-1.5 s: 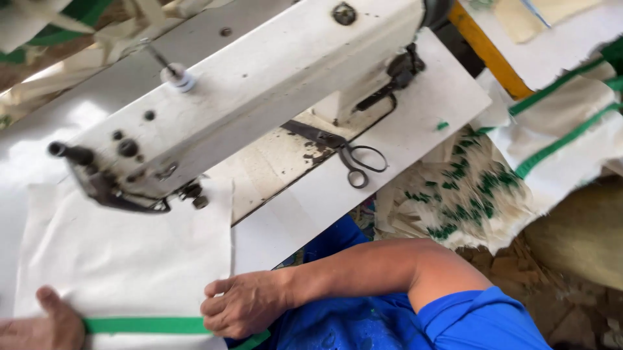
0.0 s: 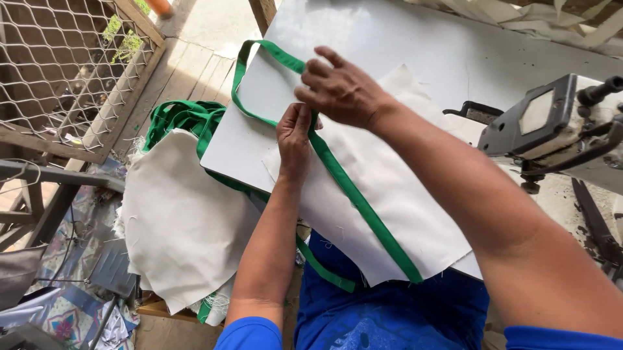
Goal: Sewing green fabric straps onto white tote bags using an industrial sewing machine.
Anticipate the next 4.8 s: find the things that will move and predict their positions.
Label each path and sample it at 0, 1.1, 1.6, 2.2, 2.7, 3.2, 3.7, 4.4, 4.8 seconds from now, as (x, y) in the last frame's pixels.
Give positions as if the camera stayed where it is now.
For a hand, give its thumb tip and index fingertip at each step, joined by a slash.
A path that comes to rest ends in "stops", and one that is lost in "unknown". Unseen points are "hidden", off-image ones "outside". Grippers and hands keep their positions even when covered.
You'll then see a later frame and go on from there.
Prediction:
white fabric bag panel: (375, 185) (375, 185) (375, 185) (375, 178) (346, 168) (355, 182) (363, 164) (372, 147) (372, 149)
green fabric strap: (326, 156) (320, 97) (423, 161) (405, 157) (386, 184) (395, 197) (404, 177) (415, 154) (415, 156)
left hand: (305, 109)/(313, 117) (336, 11)/(360, 12) (291, 57)/(277, 63) (384, 110)/(380, 85) (387, 217)/(402, 156) (396, 238)/(414, 179) (414, 180)/(414, 131) (413, 146)/(414, 118) (413, 146)/(418, 120)

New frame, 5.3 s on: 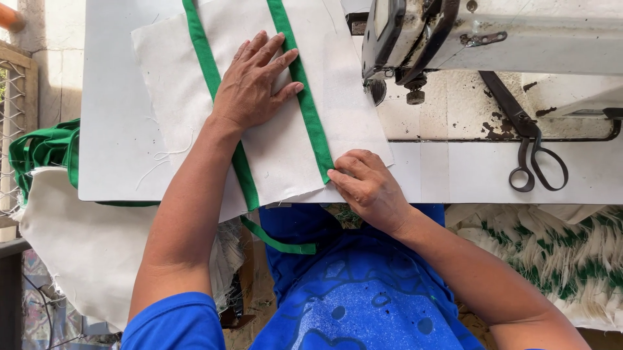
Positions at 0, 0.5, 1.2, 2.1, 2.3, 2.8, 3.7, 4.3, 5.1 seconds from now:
white fabric bag panel: (265, 102) (294, 128) (316, 147) (319, 147) (321, 153) (324, 157) stops
green fabric strap: (306, 97) (338, 138) (362, 148) (363, 152) (363, 157) (367, 158) (366, 161) stops
left hand: (300, 85)/(295, 50) (338, 115)/(334, 77) (354, 86)/(351, 76) (353, 69)/(353, 57) (364, 96)/(352, 72) (374, 124)/(360, 64) (369, 114)/(360, 69) stops
right hand: (335, 177)/(330, 173) (358, 222)/(354, 224) (378, 247)/(370, 248) (374, 247)/(369, 248) (374, 246)/(371, 247) (371, 251)/(369, 251) (373, 254)/(367, 252) (374, 255)/(369, 253) (374, 259)/(369, 255)

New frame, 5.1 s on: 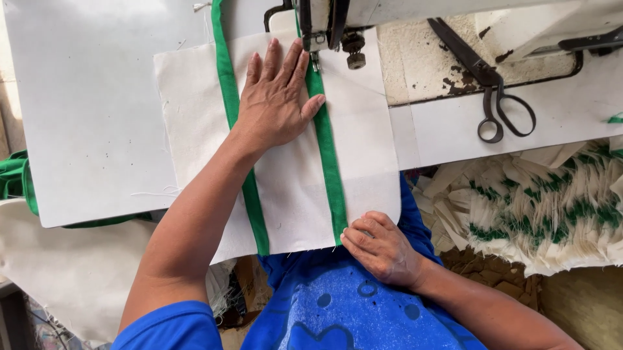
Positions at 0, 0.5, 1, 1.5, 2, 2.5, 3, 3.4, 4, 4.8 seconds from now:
white fabric bag panel: (282, 148) (282, 153) (282, 145) (279, 142) (279, 140) (277, 138) (277, 132) (277, 135) (274, 103) (263, 52)
green fabric strap: (327, 146) (327, 149) (327, 144) (325, 141) (323, 143) (324, 140) (324, 136) (322, 132) (319, 103) (311, 64)
left hand: (322, 97)/(305, 52) (319, 99)/(310, 72) (320, 124)/(309, 87) (324, 155)/(313, 113) (328, 135)/(312, 95) (330, 136)/(310, 97) (329, 133)/(311, 93) (334, 159)/(320, 114) (331, 159)/(319, 120) (314, 73)/(308, 30)
right hand: (347, 241)/(342, 237) (347, 243)/(342, 241) (353, 247)/(340, 239) (352, 253)/(339, 241) (346, 246)/(339, 244) (347, 243)/(339, 240) (345, 238)/(338, 235) (348, 241)/(338, 236) (344, 213)/(336, 209) (325, 121)/(320, 122)

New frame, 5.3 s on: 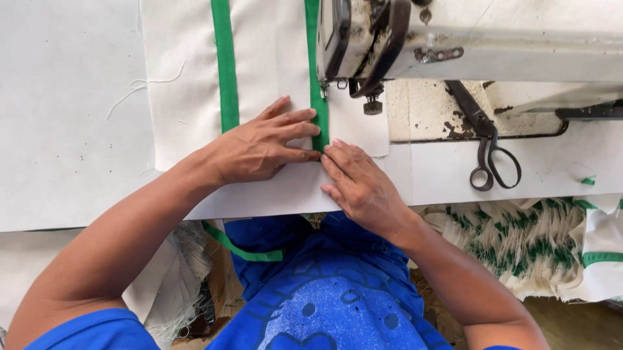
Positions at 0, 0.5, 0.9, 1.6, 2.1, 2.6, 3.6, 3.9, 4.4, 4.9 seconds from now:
white fabric bag panel: (265, 68) (256, 33) (256, 20) (197, 142) (199, 137) (194, 122) (368, 151) (365, 150) (356, 139) (355, 114)
green fabric strap: (315, 73) (309, 32) (307, 19) (192, 103) (194, 104) (193, 89) (337, 162) (332, 161) (322, 144) (320, 118)
left hand: (298, 152)/(320, 156) (284, 106)/(314, 108) (289, 88)/(314, 86) (303, 123)/(308, 107) (308, 129)/(318, 104) (301, 115)/(316, 93) (327, 143)/(317, 124) (329, 150)/(316, 130) (328, 170)/(318, 132) (327, 140)/(316, 102)
right hand: (318, 186)/(320, 157) (321, 151)/(322, 112) (339, 121)/(346, 103) (310, 217)/(312, 182) (309, 216)/(314, 186) (307, 199)/(315, 179) (409, 118)/(407, 97) (409, 129)/(410, 103) (337, 203)/(327, 182) (332, 171)/(325, 151)

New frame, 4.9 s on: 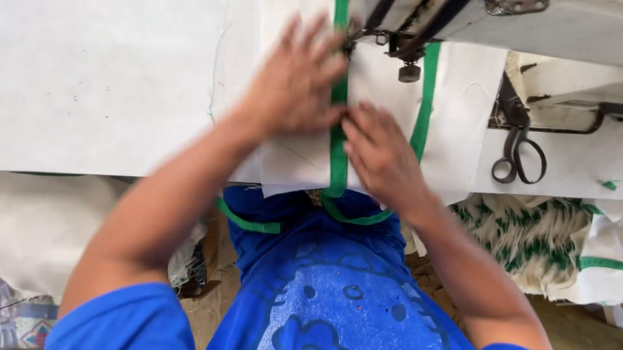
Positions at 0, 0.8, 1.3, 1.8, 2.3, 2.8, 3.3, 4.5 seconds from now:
white fabric bag panel: (380, 87) (369, 55) (369, 74) (374, 76) (368, 68) (368, 63) (368, 63) (245, 10)
green fabric strap: (340, 87) (335, 38) (336, 41) (339, 43) (340, 41) (340, 36) (343, 21) (233, 38)
left hand: (344, 113)/(337, 70) (344, 78)/(335, 33) (318, 126)/(326, 73) (326, 103)/(330, 97) (319, 71)/(328, 65) (314, 70)/(328, 38) outside (317, 77)/(332, 61)
right hand: (346, 148)/(341, 125) (349, 108)/(343, 84) (361, 148)/(349, 130) (339, 170)/(331, 159) (342, 140)/(335, 132) (339, 139)/(332, 129) (334, 197)/(330, 167) (576, 130)/(597, 109)

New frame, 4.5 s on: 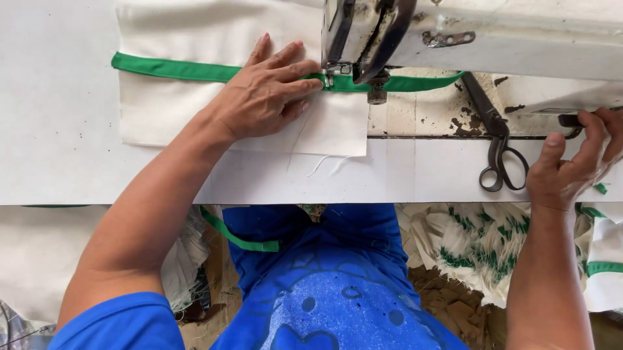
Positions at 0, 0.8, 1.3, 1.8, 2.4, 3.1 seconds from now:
white fabric bag panel: (238, 49) (242, 37) (153, 74) (86, 141) (109, 126) (118, 132)
green fabric strap: (229, 74) (251, 82) (173, 113) (139, 158) (158, 149) (162, 155)
black metal scissors: (496, 127) (496, 127) (496, 127) (496, 127) (463, 164) (248, 180)
left hand: (308, 102)/(321, 87) (276, 83)/(266, 35) (237, 85)/(233, 45) (168, 108)/(192, 101) (196, 84)/(199, 92) (203, 87)/(200, 87)

